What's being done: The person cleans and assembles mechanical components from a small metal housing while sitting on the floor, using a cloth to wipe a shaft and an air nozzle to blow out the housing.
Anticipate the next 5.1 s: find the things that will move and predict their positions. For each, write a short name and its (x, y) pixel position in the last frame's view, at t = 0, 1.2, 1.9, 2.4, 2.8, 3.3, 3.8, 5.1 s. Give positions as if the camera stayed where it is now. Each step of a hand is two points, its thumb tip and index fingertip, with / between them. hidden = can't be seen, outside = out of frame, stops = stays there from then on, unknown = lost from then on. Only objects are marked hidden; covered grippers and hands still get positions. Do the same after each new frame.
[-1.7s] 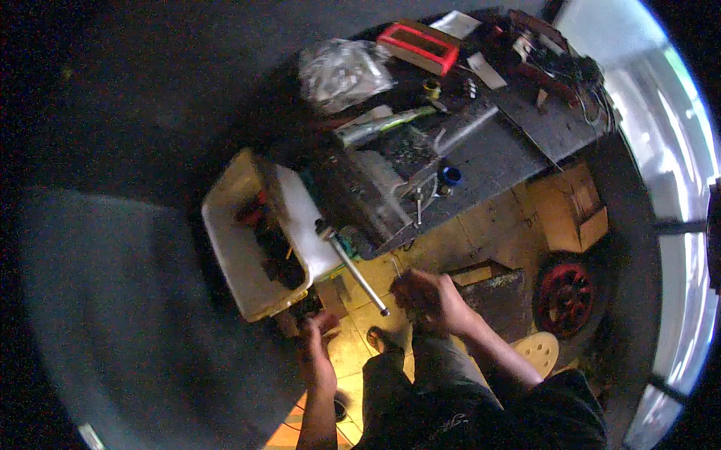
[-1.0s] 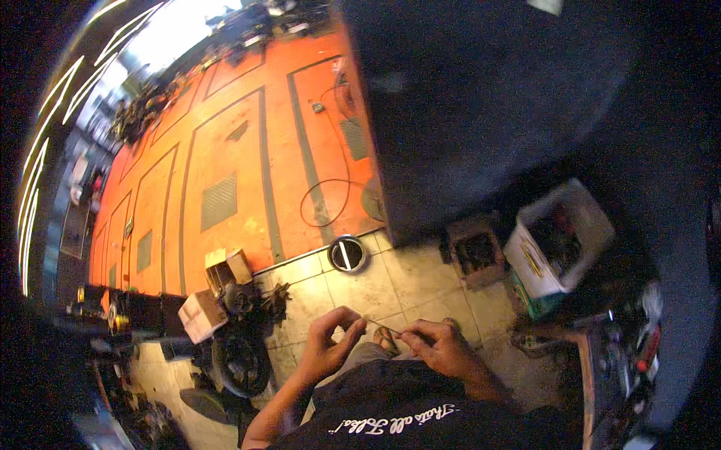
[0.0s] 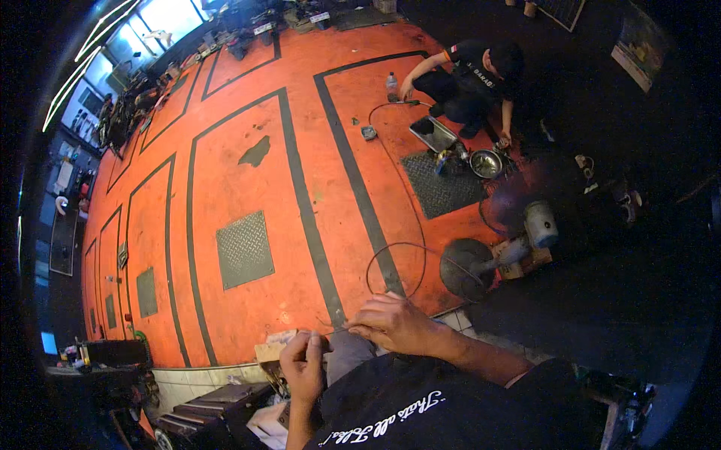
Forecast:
thin metal wire: (336, 327) (332, 113) (339, 120) (343, 124) stops
left hand: (315, 335)/(323, 346) (321, 111)/(322, 115) (326, 120)/(329, 122) (332, 123)/(333, 126) stops
right hand: (356, 334)/(357, 324) (371, 136)/(374, 133) (369, 140)/(371, 136) (369, 140)/(372, 137) (372, 132)/(373, 130) (370, 138)/(370, 135) (371, 142)/(371, 140) (370, 141)/(371, 142)

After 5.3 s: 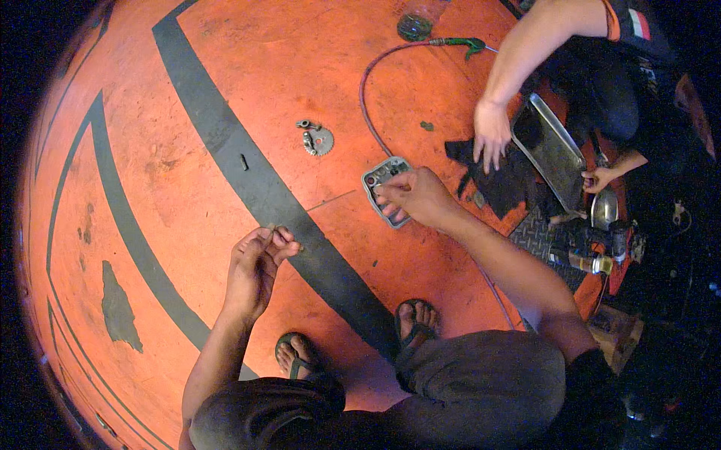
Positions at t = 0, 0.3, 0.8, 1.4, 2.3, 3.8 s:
thin metal wire: (315, 207) (325, 211) (330, 213) (339, 220) (336, 211) (331, 215)
dark metal nut: hidden (367, 194) (364, 192) (326, 234) (299, 233) (292, 236)
left hand: (261, 231)/(278, 244) (271, 233)/(291, 251) (289, 243)/(303, 256) (316, 237)/(333, 254) (284, 240)/(290, 255) (280, 242)/(284, 256)
right hand: (380, 194)/(382, 200) (371, 186)/(368, 196) (368, 190)/(365, 196) (362, 221)/(353, 204) (383, 181)/(385, 172) (393, 196)/(392, 183)

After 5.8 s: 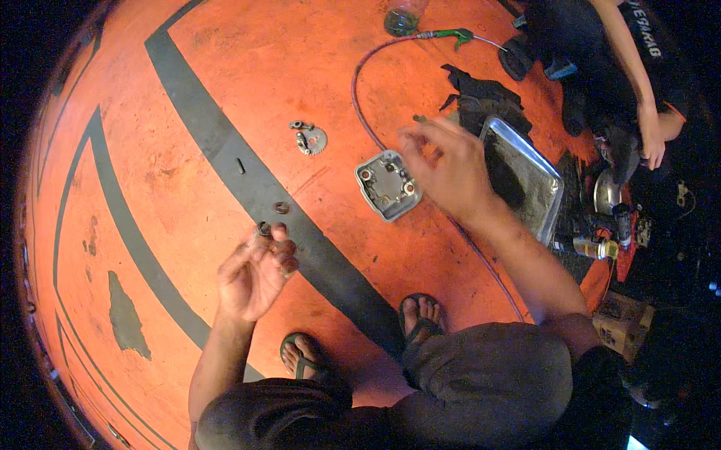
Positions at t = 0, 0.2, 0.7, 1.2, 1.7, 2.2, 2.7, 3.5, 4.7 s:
thin metal wire: (295, 197) (284, 186) (305, 196) (307, 198) (311, 198) (312, 204) (312, 203) (319, 206) (328, 205)
dark metal nut: (265, 229) (257, 219) (271, 219) (272, 221) (275, 221) (275, 225) (275, 224) (281, 225) (289, 230)
left hand: (251, 238)/(260, 251) (238, 230)/(245, 250) (253, 227)/(258, 247) (255, 228)/(260, 246) (259, 231)/(266, 243) (258, 232)/(262, 249) (256, 230)/(262, 249) (267, 232)/(269, 249) (270, 242)/(274, 260)
right hand: (405, 164)/(405, 148) (423, 177)/(413, 159) (414, 185)/(406, 173) (395, 173)/(401, 170) (377, 192)/(376, 176) (373, 191)/(373, 175) (375, 185)/(375, 175) (381, 175)/(383, 168) (378, 185)/(365, 155)

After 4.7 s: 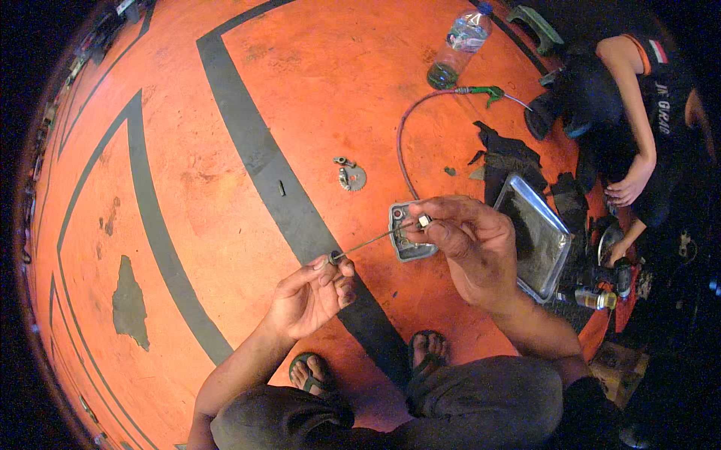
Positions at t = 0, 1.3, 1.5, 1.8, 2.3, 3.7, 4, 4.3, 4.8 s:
thin metal wire: (372, 241) (388, 255) (385, 256) (388, 256) (385, 259) (391, 260) (390, 262) (392, 263) (387, 267)
dark metal nut: (335, 258) (346, 265) (344, 267) (345, 266) (346, 269) stops
shiny hex nut: (425, 222) (437, 249) (438, 249) (442, 249) (438, 253) (447, 259) (443, 264) hidden hidden
left hand: (315, 265)/(317, 282) (327, 266)/(325, 290) (324, 267)/(322, 293) (326, 267)/(323, 292) stops
right hand: (429, 232)/(421, 207) (436, 265)/(441, 242) (438, 266)/(442, 243) (447, 262)/(447, 244) (437, 266)/(441, 247) (440, 275)/(450, 256) (439, 279)/(448, 257) (441, 285)/(441, 266) (439, 288)/(425, 262)

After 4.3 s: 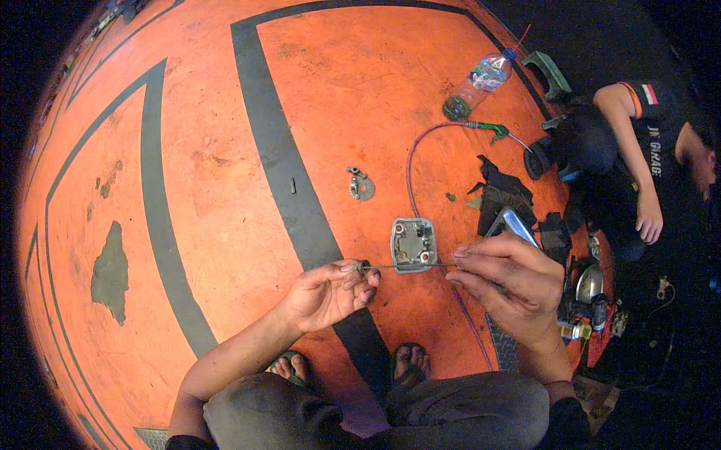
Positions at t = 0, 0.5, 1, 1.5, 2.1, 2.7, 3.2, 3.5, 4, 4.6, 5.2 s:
thin metal wire: (403, 265) (398, 269) (376, 255) (377, 257) (374, 249) (351, 239) (348, 241) (346, 240) (348, 244) stops
dark metal nut: (363, 267) (364, 267) (338, 262) (340, 262) (337, 258) (328, 249) (324, 250) (321, 249) (322, 254) (316, 256) (315, 257)
left hand: (344, 264)/(338, 285) (345, 264)/(339, 286) (321, 260)/(318, 278) (324, 263)/(321, 278) (321, 259)/(325, 269) (312, 252)/(309, 267) (311, 253)/(307, 265) (307, 252)/(304, 265) (305, 258)/(306, 269) (300, 260)/(300, 272) (299, 262)/(305, 269)
right hand: (455, 282)/(461, 264) (453, 285)/(447, 260) (415, 253)/(415, 250) (420, 247)/(416, 236) (406, 249)/(403, 235) (402, 257)/(404, 248) (401, 255)/(403, 251) (402, 255)/(403, 252) (403, 257)/(397, 248) (401, 256)/(390, 238) (402, 257)/(391, 242)

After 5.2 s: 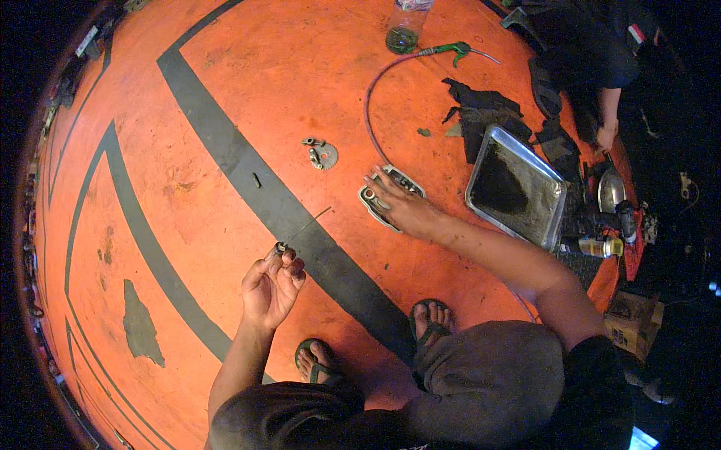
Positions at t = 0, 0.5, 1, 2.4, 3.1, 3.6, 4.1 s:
thin metal wire: (305, 226) (302, 225) (303, 224) (309, 228) (318, 232) (316, 238) (299, 239)
small silver nut: hidden hidden hidden (374, 206) (345, 212) (322, 235) (278, 252)
left hand: (267, 258)/(273, 263) (266, 257)/(268, 270) (263, 254)/(266, 268) (264, 257)/(270, 269) (270, 263)/(274, 278) (265, 264)/(274, 276) (260, 261)/(261, 279)
right hand: (389, 212)/(373, 200) (392, 218)/(379, 206) (394, 219)/(378, 203) (379, 204)/(381, 199) (356, 221)/(358, 206) (398, 171)/(398, 162) (416, 200)/(405, 186)

